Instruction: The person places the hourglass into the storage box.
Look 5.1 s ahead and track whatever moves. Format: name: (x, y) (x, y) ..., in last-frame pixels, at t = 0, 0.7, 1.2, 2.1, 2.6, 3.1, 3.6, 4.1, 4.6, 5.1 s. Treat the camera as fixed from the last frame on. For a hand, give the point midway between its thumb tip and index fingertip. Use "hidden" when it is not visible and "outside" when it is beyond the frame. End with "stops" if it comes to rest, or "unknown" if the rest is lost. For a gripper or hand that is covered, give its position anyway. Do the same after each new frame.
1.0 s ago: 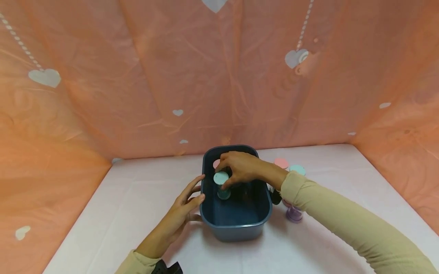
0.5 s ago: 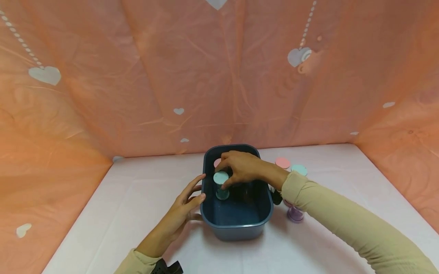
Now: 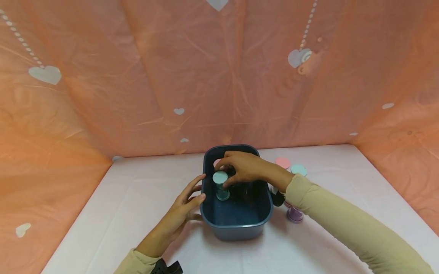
mint green hourglass: (298, 170) (298, 170) (298, 170) (298, 170) (301, 174) (302, 174) (302, 174) (307, 175) (308, 172) (311, 169)
right hand: (217, 179) (267, 166) (292, 160) (295, 173) (295, 176) (295, 175) (296, 175) (302, 173) (305, 166) (306, 163)

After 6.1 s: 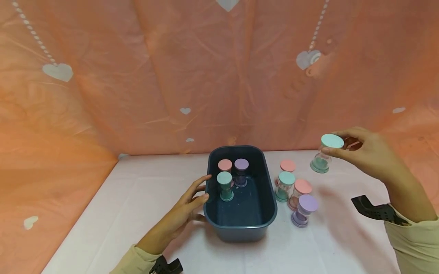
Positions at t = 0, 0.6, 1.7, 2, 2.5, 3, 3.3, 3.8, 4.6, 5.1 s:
mint green hourglass: (326, 153) (317, 144) (268, 148) (260, 154) (251, 165) (246, 173) (244, 176) (242, 181) stops
right hand: (325, 146) (316, 136) (261, 141) (252, 147) (244, 158) (239, 168) (238, 172) (236, 176) (236, 180) (240, 172)

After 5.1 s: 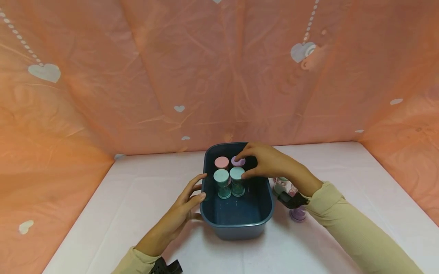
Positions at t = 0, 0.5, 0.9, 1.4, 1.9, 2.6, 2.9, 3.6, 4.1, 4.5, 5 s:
mint green hourglass: (281, 186) (281, 186) (281, 186) (281, 183) (280, 183) (281, 176) (283, 172) (284, 162) (278, 153) (259, 158) (243, 171)
right hand: (236, 170) (266, 160) (278, 170) (278, 177) (278, 178) (279, 171) (283, 163) (284, 155) (273, 143) (254, 149) (238, 165)

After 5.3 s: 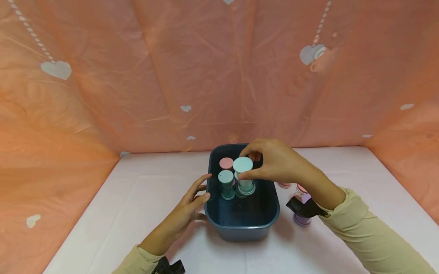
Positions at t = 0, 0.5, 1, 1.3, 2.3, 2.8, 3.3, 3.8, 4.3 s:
mint green hourglass: (245, 176) (238, 183) (234, 194) (234, 196) (231, 199) (228, 199) stops
right hand: (237, 171) (230, 180) (227, 191) (226, 193) (224, 196) (222, 195) (225, 186) (277, 173) (301, 188)

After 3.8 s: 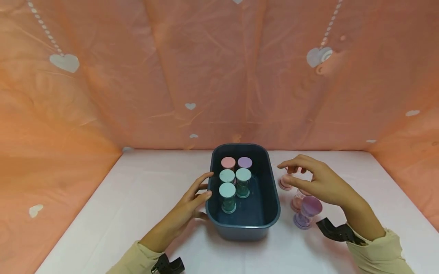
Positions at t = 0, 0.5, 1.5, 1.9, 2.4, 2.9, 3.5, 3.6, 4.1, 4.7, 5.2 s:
purple hourglass: (307, 212) (307, 212) (307, 212) (308, 217) (308, 217) (310, 220) (309, 214) (309, 213) (312, 204) (311, 196) (310, 193)
right hand: (279, 174) (303, 190) (306, 210) (307, 209) (307, 209) (307, 208) (307, 203) (307, 202) (308, 193) (310, 186) (310, 182)

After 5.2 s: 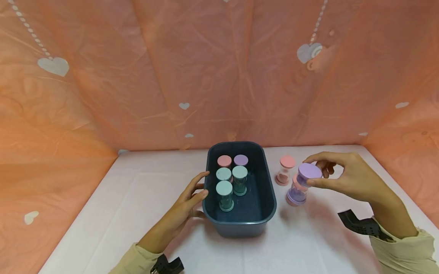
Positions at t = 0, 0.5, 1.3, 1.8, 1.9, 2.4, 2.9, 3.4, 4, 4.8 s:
purple hourglass: (303, 183) (302, 177) (282, 165) (264, 168) (263, 169) (255, 172) (250, 182) (248, 191) (241, 196) (241, 194)
right hand: (305, 176) (302, 169) (279, 157) (260, 161) (257, 160) (249, 165) (244, 175) (242, 188) (236, 193) (242, 187)

